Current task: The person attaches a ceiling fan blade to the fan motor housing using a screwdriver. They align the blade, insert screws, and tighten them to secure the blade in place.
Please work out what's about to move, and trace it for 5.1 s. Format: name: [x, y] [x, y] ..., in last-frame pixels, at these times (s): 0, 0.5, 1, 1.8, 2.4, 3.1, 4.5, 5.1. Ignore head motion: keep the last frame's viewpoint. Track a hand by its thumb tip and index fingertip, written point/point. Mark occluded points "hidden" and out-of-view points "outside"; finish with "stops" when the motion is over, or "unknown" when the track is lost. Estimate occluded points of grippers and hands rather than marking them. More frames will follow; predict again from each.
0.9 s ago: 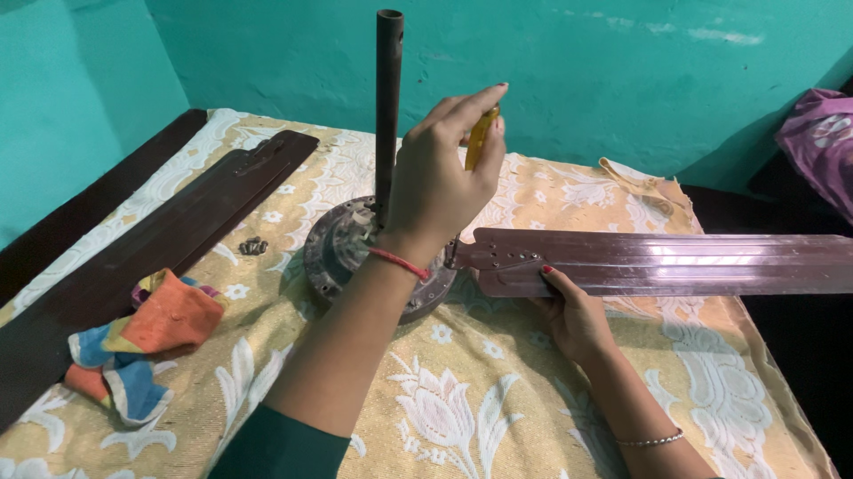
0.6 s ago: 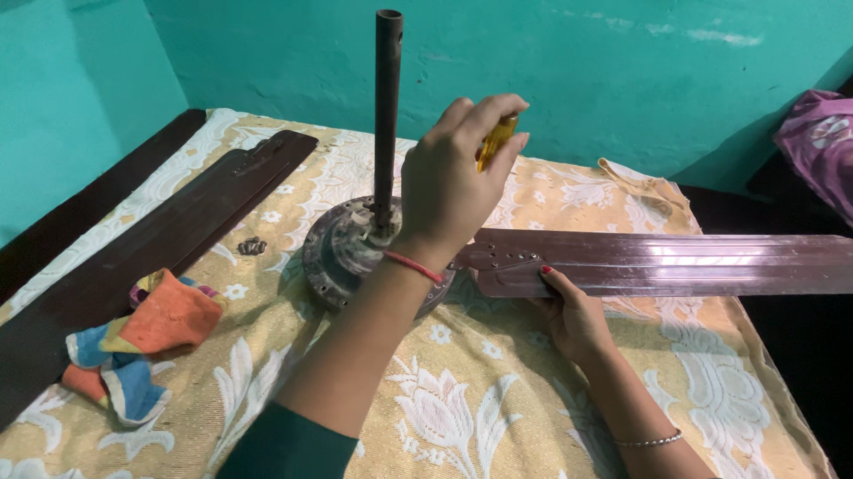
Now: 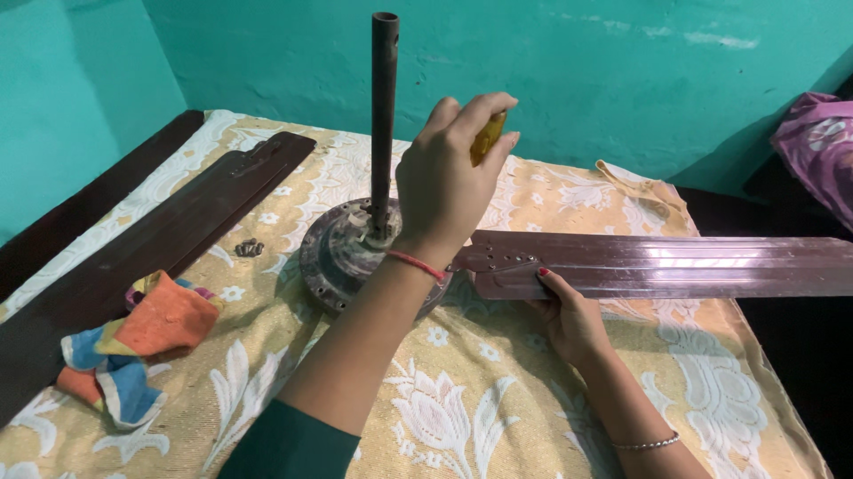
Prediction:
left hand: [513, 136]/[506, 101] [514, 140]/[509, 100] [505, 138]/[505, 91] [498, 127]/[500, 86] [509, 118]/[515, 93] [533, 135]/[527, 114] [502, 120]/[499, 86] [499, 140]/[497, 97]

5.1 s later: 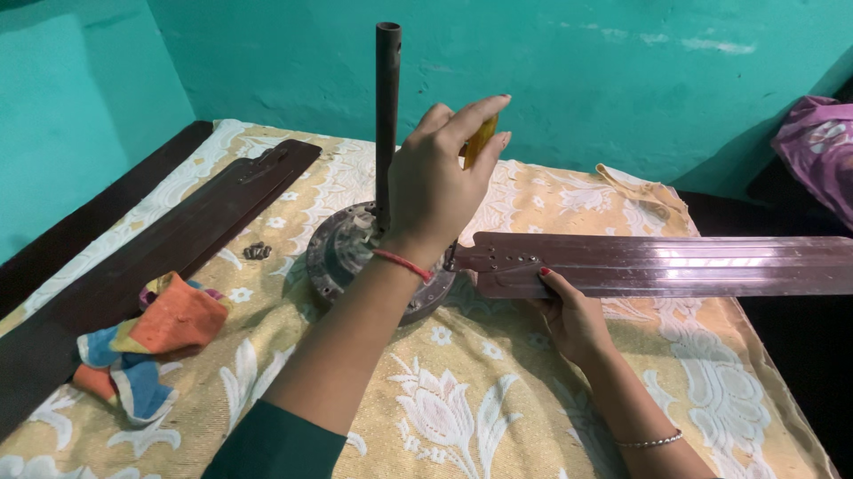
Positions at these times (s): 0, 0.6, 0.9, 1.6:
left hand: [499, 143]/[497, 103] [496, 133]/[506, 73] [500, 149]/[496, 99] [514, 121]/[510, 83]

